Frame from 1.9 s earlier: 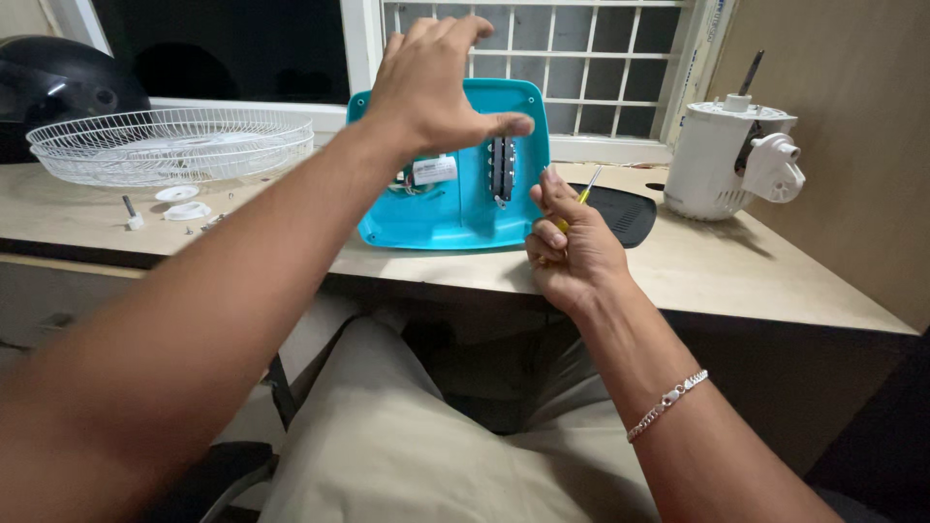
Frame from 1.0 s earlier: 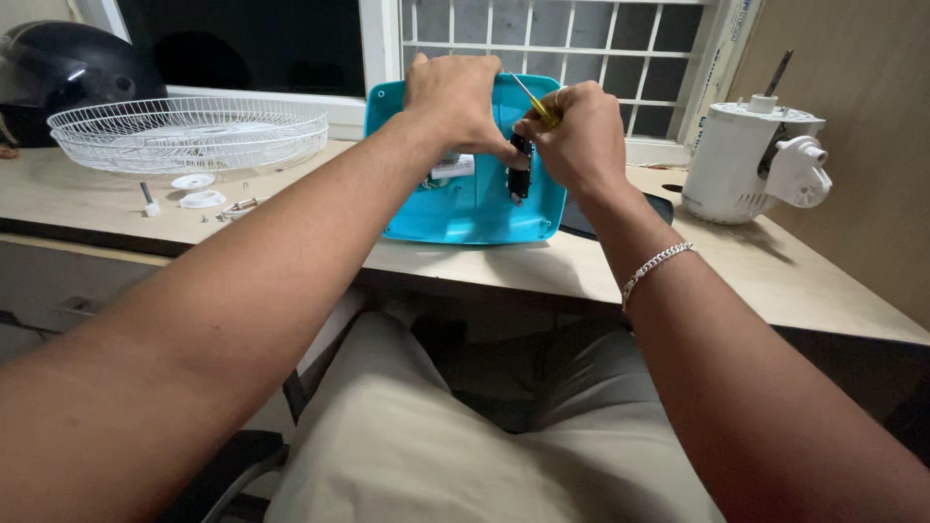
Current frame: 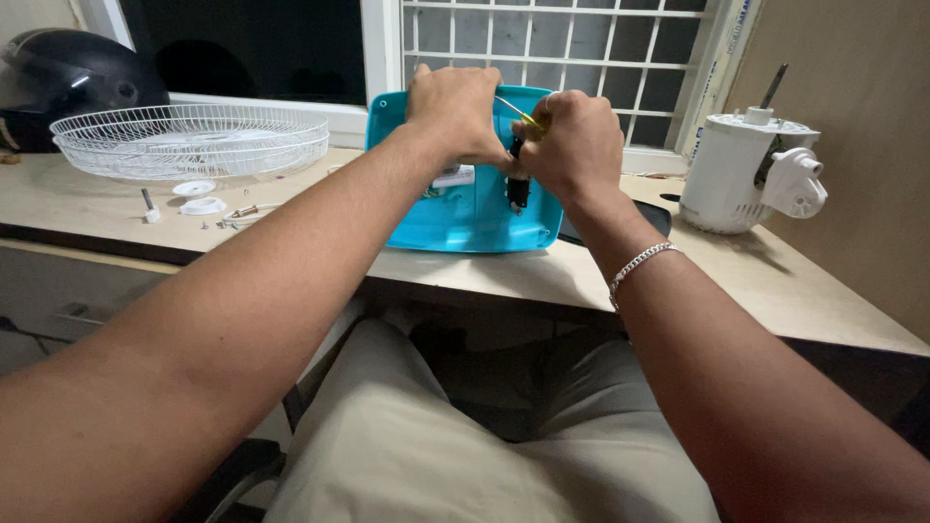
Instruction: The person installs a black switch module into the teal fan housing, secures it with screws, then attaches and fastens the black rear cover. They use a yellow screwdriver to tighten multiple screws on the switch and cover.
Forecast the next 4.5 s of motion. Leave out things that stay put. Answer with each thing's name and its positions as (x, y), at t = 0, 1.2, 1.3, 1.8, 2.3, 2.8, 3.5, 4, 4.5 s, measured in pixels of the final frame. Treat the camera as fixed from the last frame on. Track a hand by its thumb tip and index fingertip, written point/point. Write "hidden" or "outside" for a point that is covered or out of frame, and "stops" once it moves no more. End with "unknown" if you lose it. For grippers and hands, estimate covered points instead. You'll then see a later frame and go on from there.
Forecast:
yellow screwdriver: (529, 121) (532, 120) (532, 120) (531, 116) (530, 128) (526, 124) (531, 131) (573, 151) (567, 135)
right hand: (515, 133)/(534, 123) (514, 133)/(534, 127) (515, 135)/(535, 127) (515, 132)/(531, 124) (507, 142)/(532, 128) (512, 141)/(525, 122) (507, 139)/(534, 129) (570, 166)/(574, 147) (553, 124)/(552, 120)

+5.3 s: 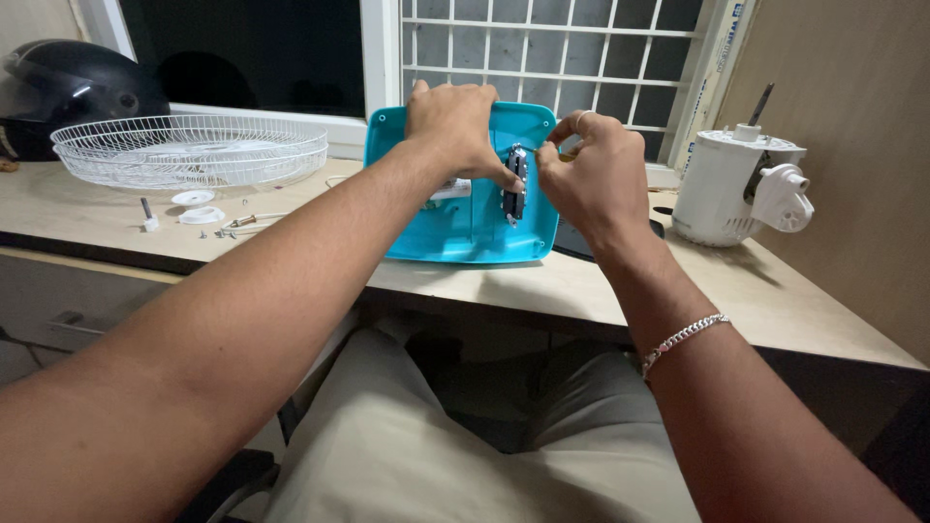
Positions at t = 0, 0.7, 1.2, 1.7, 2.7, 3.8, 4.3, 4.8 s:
right hand: (547, 146)/(553, 135) (529, 148)/(553, 138) (524, 152)/(557, 138) (536, 145)/(564, 129) (531, 137)/(548, 139) (526, 154)/(546, 132) stops

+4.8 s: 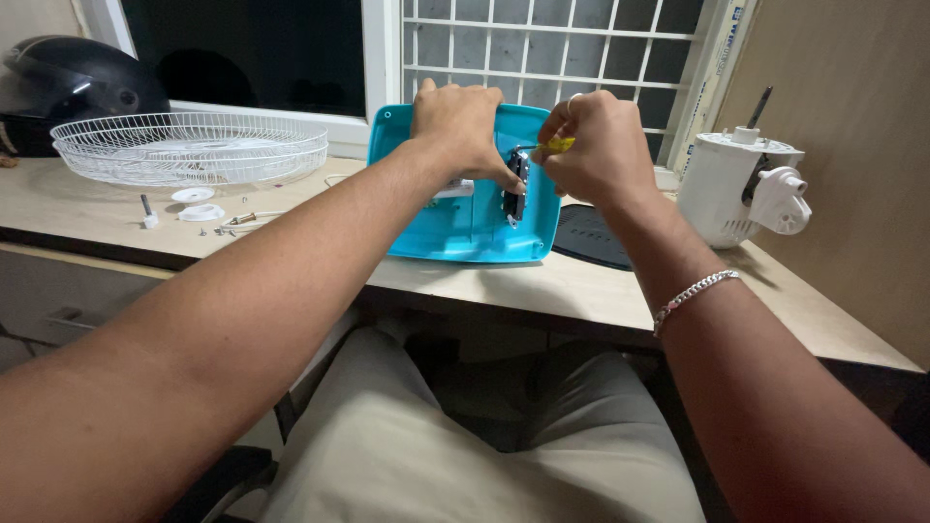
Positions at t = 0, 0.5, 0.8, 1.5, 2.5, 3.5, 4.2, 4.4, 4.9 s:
yellow screwdriver: (555, 145) (552, 152) (556, 144) (555, 143) (555, 142) (556, 199) (484, 215) (472, 225) (471, 227)
left hand: (518, 204)/(485, 121) (520, 204)/(487, 121) (518, 205)/(486, 123) (519, 204)/(488, 122) (518, 203)/(487, 122) (520, 204)/(485, 123) (238, 192)/(233, 185) (194, 228)/(201, 221) (211, 227)/(192, 228)
right hand: (530, 152)/(548, 133) (533, 160)/(550, 139) (531, 144)/(555, 137) (531, 139)/(552, 142) (532, 137)/(550, 139) (569, 179)/(552, 211) (466, 209)/(463, 240) (453, 219)/(454, 252) (449, 222)/(457, 255)

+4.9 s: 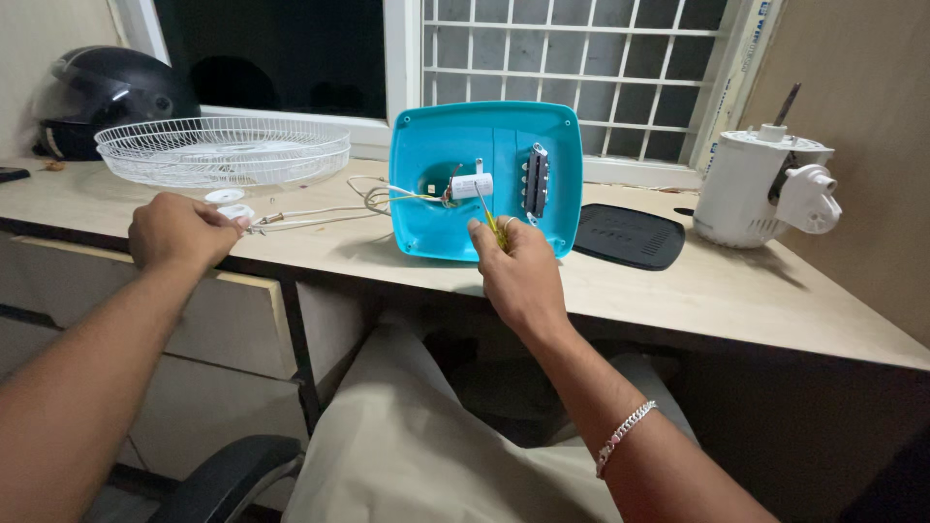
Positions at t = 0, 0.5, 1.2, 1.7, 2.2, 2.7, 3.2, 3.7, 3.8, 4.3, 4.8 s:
yellow screwdriver: (494, 227) (544, 230) (574, 223) (566, 222) (563, 219) (559, 219) (554, 219) (553, 218) (552, 217) (552, 220) (575, 215)
left hand: (242, 229)/(224, 230) (298, 165)/(294, 170) (532, 214)/(534, 229) (526, 251)/(526, 232) (527, 268)/(530, 231) (525, 267)/(532, 231) (521, 267)/(531, 235) (519, 266)/(531, 231) (520, 266)/(532, 232) (520, 266)/(530, 236) (527, 265)/(520, 248)
right hand: (473, 221)/(480, 254) (513, 227)/(514, 251) (539, 225)/(540, 234) (546, 233)/(555, 228) (541, 226)/(551, 224) (541, 226)/(548, 226) (541, 228)/(550, 223) (539, 226)/(549, 216) (536, 224)/(549, 216) (537, 223)/(550, 220) (555, 210)/(571, 217)

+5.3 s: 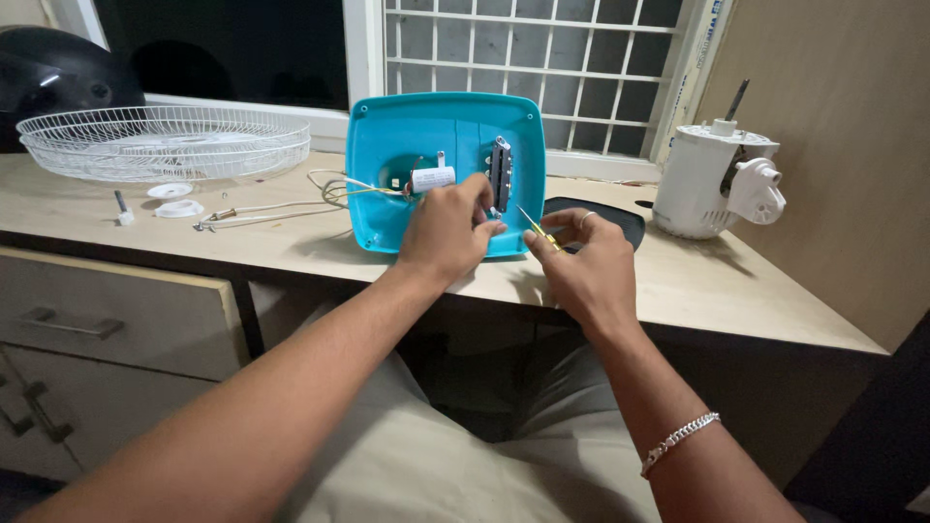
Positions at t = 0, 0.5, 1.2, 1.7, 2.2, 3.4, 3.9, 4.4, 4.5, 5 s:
yellow screwdriver: (542, 234) (542, 242) (535, 235) (531, 240) (527, 226) (526, 219) (526, 212) stops
left hand: (503, 228)/(487, 210) (494, 227)/(486, 218) (498, 239)/(490, 227) stops
right hand: (531, 238)/(547, 228) (525, 233)/(535, 235) (532, 221)/(536, 236) (508, 248)/(526, 226) (513, 228)/(525, 211) (500, 234)/(523, 213) (505, 200)/(523, 217) (508, 204)/(524, 209) (510, 201)/(527, 211) (516, 205)/(523, 198)

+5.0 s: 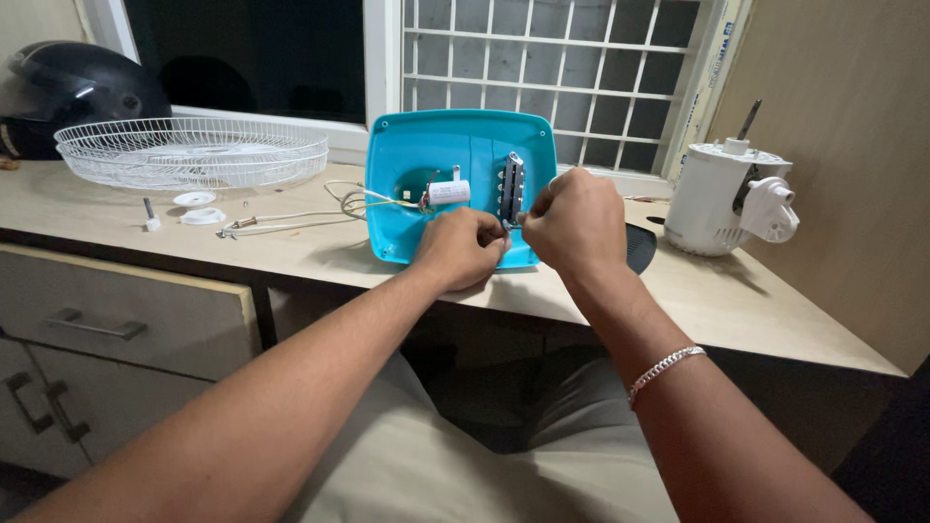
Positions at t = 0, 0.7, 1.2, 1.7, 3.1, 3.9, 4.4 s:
right hand: (527, 221)/(535, 214) (532, 237)/(535, 238) (526, 248)/(540, 239) (527, 228)/(540, 238) (540, 243)/(536, 230) (526, 237)/(546, 248) (532, 231)/(534, 223)

